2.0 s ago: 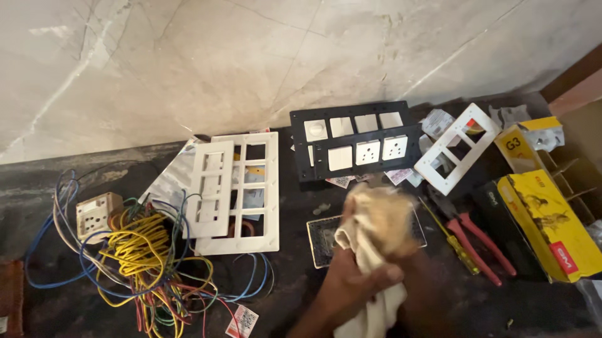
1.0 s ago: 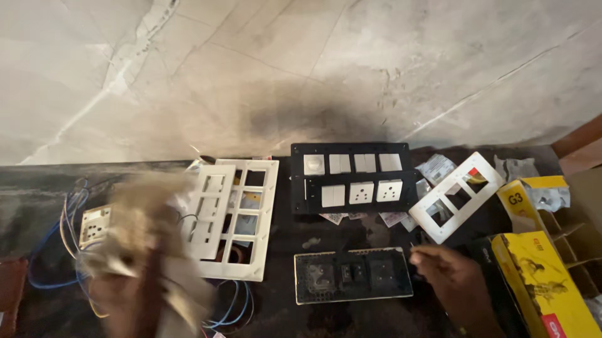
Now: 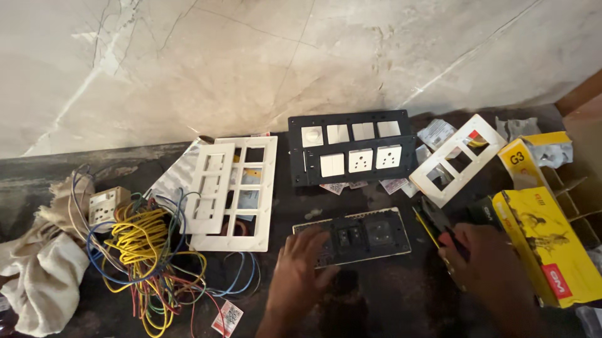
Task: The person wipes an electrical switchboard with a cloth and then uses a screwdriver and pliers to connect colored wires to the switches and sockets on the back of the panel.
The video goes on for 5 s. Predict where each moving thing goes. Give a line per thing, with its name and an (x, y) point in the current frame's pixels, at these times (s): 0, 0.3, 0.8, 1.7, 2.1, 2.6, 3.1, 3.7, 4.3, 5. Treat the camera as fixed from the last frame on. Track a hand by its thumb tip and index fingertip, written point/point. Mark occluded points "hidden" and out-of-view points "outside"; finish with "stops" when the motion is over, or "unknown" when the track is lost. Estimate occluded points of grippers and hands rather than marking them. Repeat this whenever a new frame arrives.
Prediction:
black switchboard panel with pale rim: (353, 238) (355, 243) (356, 235) (323, 237) stops
yellow screwdriver: (428, 230) (426, 236) (391, 219) (366, 242) stops
red-handled pliers: (450, 235) (452, 247) (452, 247) (452, 247) (452, 247) hidden hidden hidden hidden hidden
tangled bundle of colored wires: (143, 249) (143, 249) (143, 249) (143, 249) (143, 249) (146, 260) (144, 255) (137, 258) (147, 264) (140, 265)
red wire: (212, 305) (212, 305) (212, 305) (204, 294) (223, 254) (177, 275) (155, 274) (207, 246) (292, 277) (199, 313)
left hand: (333, 264)/(323, 234) (342, 268)/(332, 228) (349, 260)/(330, 216) (239, 295)/(236, 301) (265, 255)/(265, 245) (167, 306)/(160, 298) (160, 300)/(162, 291) (161, 274)/(131, 263) (148, 248)/(118, 256) (118, 293)/(102, 292)
right hand: (440, 248)/(460, 243) (424, 254)/(435, 242) (399, 231)/(398, 212) (327, 281)/(329, 264) (280, 273)/(277, 252) (194, 310)/(190, 304) (190, 266)/(191, 273) (201, 264)/(204, 277) (341, 281)/(330, 285) (207, 303)/(208, 292)

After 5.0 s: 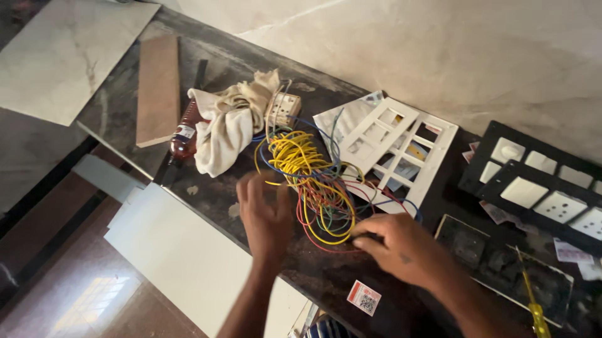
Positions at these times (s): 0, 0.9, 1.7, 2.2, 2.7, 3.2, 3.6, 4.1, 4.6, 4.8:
tangled bundle of colored wires: (309, 177) (301, 180) (304, 162) (302, 167) (289, 169) (288, 174) (290, 174) (288, 169) (278, 164) (276, 168)
red wire: (343, 249) (347, 254) (342, 179) (375, 265) (433, 229) (363, 254) (342, 231) (333, 225) (411, 214) (439, 207)
left hand: (284, 188)/(272, 179) (325, 191)/(328, 196) (325, 171)/(332, 171) (311, 167)/(318, 176) (299, 171)/(306, 170) (292, 186)/(300, 181) (266, 173)/(247, 181) (273, 171)/(268, 162) (246, 165)/(246, 166) (243, 165)/(241, 163)
right hand: (355, 246)/(355, 236) (369, 276)/(368, 278) (349, 212)/(347, 210) (418, 301)/(415, 299) (533, 280)/(524, 259) (376, 222)/(372, 204) (328, 204)/(334, 186) (343, 202)/(333, 198) (471, 233)/(464, 219) (533, 267)/(531, 255)

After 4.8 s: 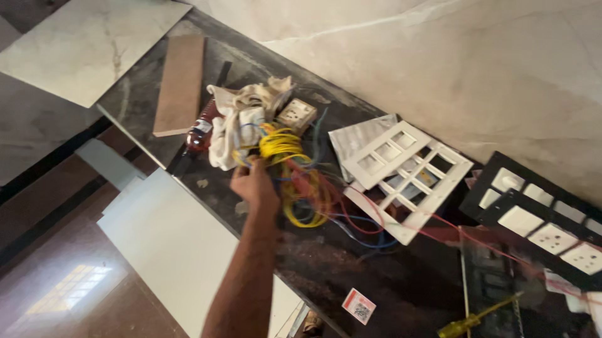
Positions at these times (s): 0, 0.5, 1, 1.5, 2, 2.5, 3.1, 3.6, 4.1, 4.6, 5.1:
black switchboard panel with pale rim: (494, 286) (494, 286) (494, 286) (494, 286) (494, 286) (552, 329) (511, 330) outside (511, 335) (497, 322) (497, 322)
yellow screwdriver: (475, 319) (475, 319) (475, 319) (475, 319) (475, 319) (480, 337) (515, 334) (580, 330) (552, 307) stops
red wire: (442, 225) (472, 278) (485, 296) (434, 224) (424, 202) (473, 257) (457, 251) (484, 271) (482, 273) (480, 241) (466, 222)
left hand: (259, 156)/(258, 154) (379, 170)/(353, 154) (482, 230)/(523, 250) (359, 131)/(371, 119) (451, 257)/(449, 218) (510, 268)/(511, 258) (473, 273)/(464, 265) (512, 310)/(534, 307) (512, 314)/(527, 309) (512, 290)/(513, 283) (489, 282)/(484, 274)
right hand: (529, 295)/(528, 284) (598, 251)/outside (502, 220)/(501, 201) (496, 292)/(473, 272) (496, 300)/(491, 291) outside/(548, 327) outside/(537, 337) outside outside outside outside

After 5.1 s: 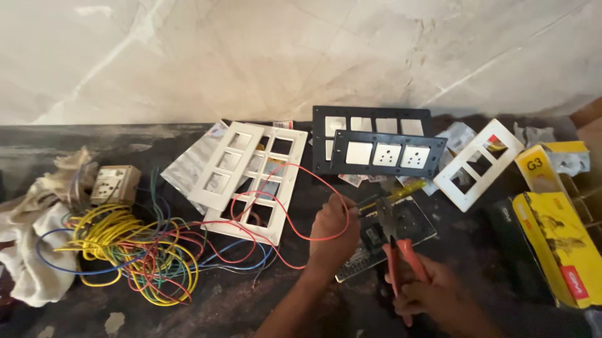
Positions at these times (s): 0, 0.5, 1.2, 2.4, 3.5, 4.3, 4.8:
red-handled pliers: (399, 252) (406, 252) (414, 245) (418, 244) (437, 253) (425, 240) (484, 247)
red wire: (315, 177) (318, 177) (333, 177) (321, 168) (330, 176) stops
left hand: (355, 209)/(350, 206) (375, 220)/(373, 217) (385, 214)/(384, 213) (373, 208)/(375, 202) (405, 217)/(395, 216) (404, 222)/(386, 223) (393, 210)/(389, 207)
right hand: (400, 292)/(388, 268) (408, 279)/(400, 269) (413, 268)/(408, 259) (412, 261)/(406, 271) (425, 266)/(427, 246) (419, 257)/(420, 247) (466, 262)/(491, 252)

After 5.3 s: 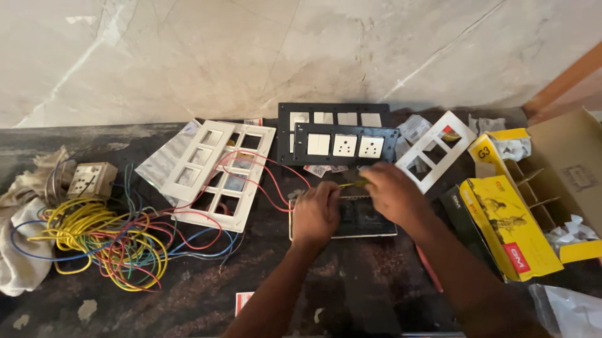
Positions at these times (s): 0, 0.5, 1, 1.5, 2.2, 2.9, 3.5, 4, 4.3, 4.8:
yellow screwdriver: (359, 183) (368, 182) (380, 194) (368, 194) (377, 185) (375, 189) (388, 184) (381, 181) (375, 183) (364, 189)
left hand: (337, 192)/(334, 190) (341, 189)/(339, 187) (348, 197)/(349, 195) (349, 196)/(349, 193) (347, 194)/(346, 193) (347, 194)/(346, 193) (352, 194)/(347, 191) (353, 195)/(352, 191) (340, 192)/(341, 187) (345, 194)/(341, 189)
right hand: (366, 187)/(361, 171) (363, 203)/(364, 178) (366, 204)/(367, 202) (364, 200)/(363, 207) (365, 194)/(361, 209) (362, 203)/(363, 198) (365, 192)/(359, 196) (365, 192)/(366, 196) (376, 195)/(378, 182) (363, 192)/(368, 182)

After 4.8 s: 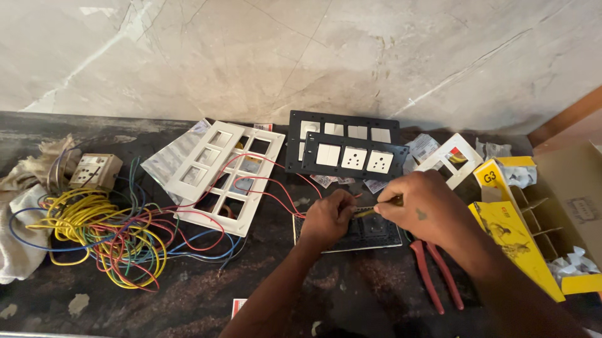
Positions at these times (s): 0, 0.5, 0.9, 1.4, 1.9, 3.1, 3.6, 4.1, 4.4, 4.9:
yellow screwdriver: (378, 207) (360, 207) (358, 207) hidden hidden hidden hidden hidden (358, 213) (371, 178)
left hand: (352, 208)/(348, 202) (352, 208)/(349, 203) (353, 209)/(348, 203) (353, 209)/(349, 203) (354, 209)/(352, 202) (353, 209)/(350, 203) (355, 209)/(349, 206) (352, 209)/(351, 201) (355, 210)/(351, 204) (346, 206)/(346, 188)
right hand: (374, 209)/(380, 199) (365, 209)/(367, 201) (361, 208)/(377, 196) (363, 207)/(372, 197) (362, 207)/(366, 196) (361, 211)/(372, 198) (363, 219)/(366, 208) (361, 214)/(366, 204) (363, 206)/(373, 195) (383, 189)/(392, 180)

